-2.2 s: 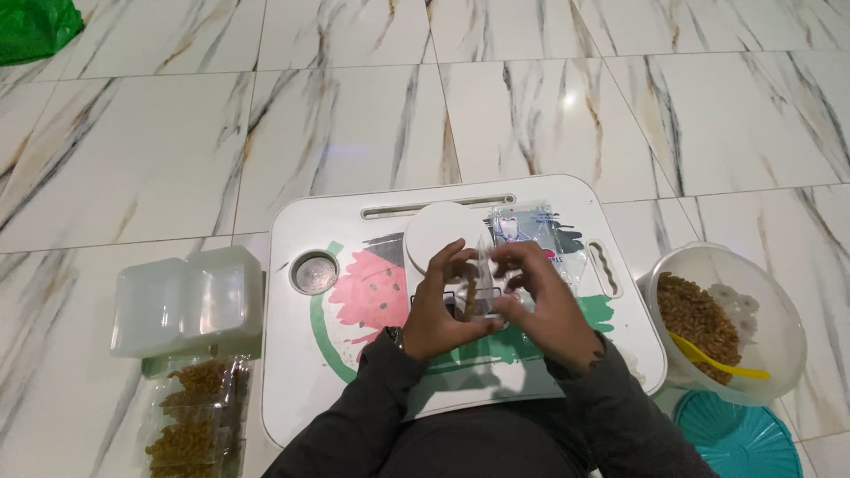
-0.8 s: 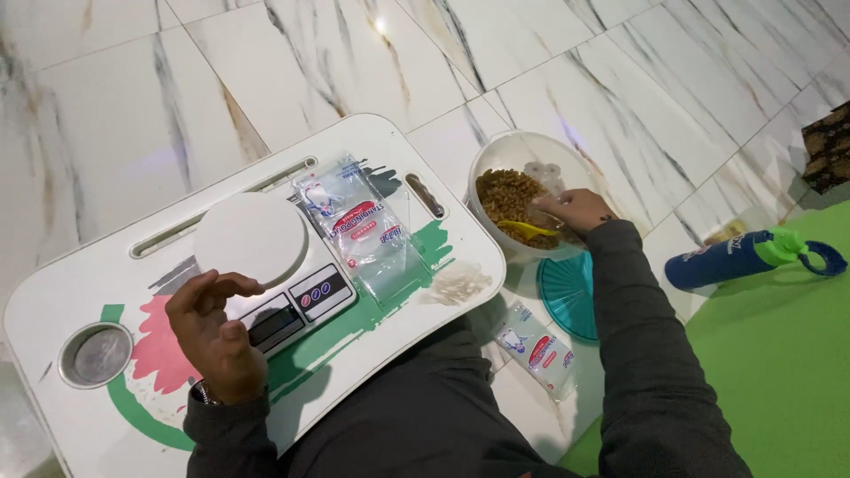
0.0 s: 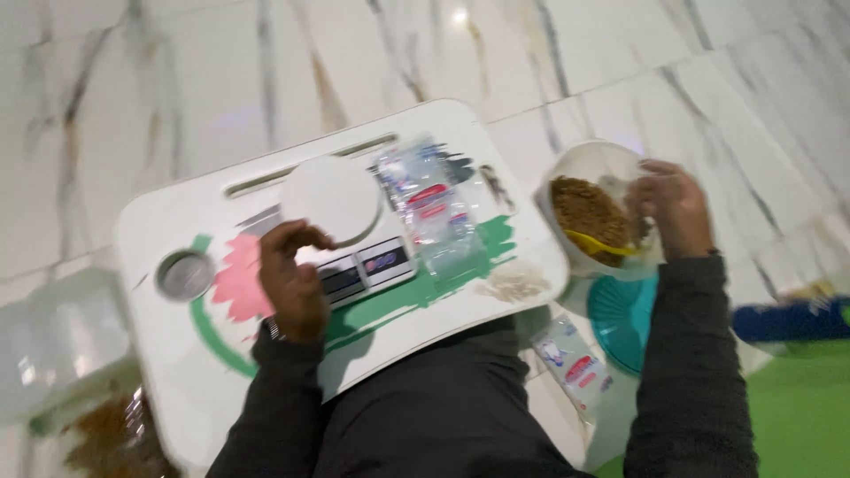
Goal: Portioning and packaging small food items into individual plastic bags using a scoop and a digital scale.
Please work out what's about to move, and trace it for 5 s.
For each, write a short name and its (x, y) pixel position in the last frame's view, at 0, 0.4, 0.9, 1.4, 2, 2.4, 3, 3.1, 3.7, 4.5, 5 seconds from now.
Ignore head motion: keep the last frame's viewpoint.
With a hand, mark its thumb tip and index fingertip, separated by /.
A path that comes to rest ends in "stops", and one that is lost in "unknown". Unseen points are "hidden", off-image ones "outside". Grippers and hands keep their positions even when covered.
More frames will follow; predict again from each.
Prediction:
small clear plastic bag of brown snacks: (640, 215) (483, 216) (338, 218) (328, 217) (328, 217) (328, 217) (336, 224) (358, 220) (375, 256) (578, 204) (628, 232)
left hand: (304, 265)/(303, 218) (332, 260)/(303, 197) (355, 243)/(303, 183) (271, 207)/(257, 192) (175, 230)/(190, 221) (176, 231)/(191, 222) (373, 257)/(288, 174) (370, 250)/(314, 181) (409, 287)/(362, 201) (348, 277)/(335, 208) (336, 265)/(335, 208)
right hand: (657, 174)/(646, 165) (522, 225)/(518, 141) (404, 204)/(407, 152) (406, 195)/(416, 165) (500, 184)/(505, 171) (431, 198)/(441, 193) (394, 206)/(398, 212) (399, 213)/(404, 220) (383, 301)/(389, 184) (554, 187)/(579, 155) (606, 218)/(632, 222)

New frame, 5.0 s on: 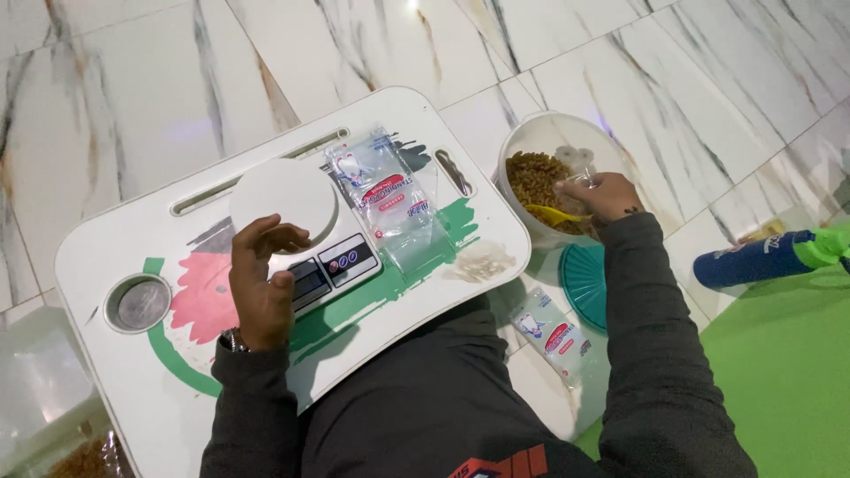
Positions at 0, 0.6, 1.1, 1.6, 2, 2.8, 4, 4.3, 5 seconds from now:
small clear plastic bag of brown snacks: (580, 199) (582, 202) (582, 198) (421, 193) (278, 222) (272, 224) (285, 284) (278, 289) (134, 287)
left hand: (282, 273)/(277, 214) (276, 273)/(272, 215) (275, 277)/(272, 218) (177, 266)/(205, 221) (136, 272)/(168, 228) (139, 272)/(169, 227) (245, 234)/(285, 278) (260, 238)/(298, 260) (113, 263)/(108, 270)
right hand: (558, 188)/(585, 189) (559, 187)/(584, 193) (566, 173)/(583, 176) (457, 174)/(454, 110) (338, 211)/(349, 152) (363, 182)/(387, 155) (313, 211)/(314, 248) (315, 194)/(313, 226) (432, 195)/(431, 189)

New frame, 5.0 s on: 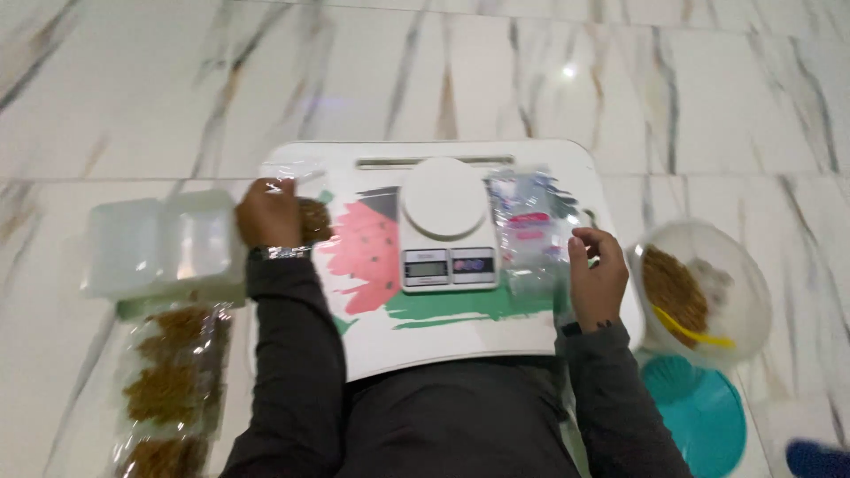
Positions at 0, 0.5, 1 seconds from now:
left hand: (289, 186)/(283, 189) (343, 175)/(337, 161) (502, 269)/(502, 263)
right hand: (573, 241)/(573, 235) (534, 277)/(545, 248) (570, 252)/(562, 241)

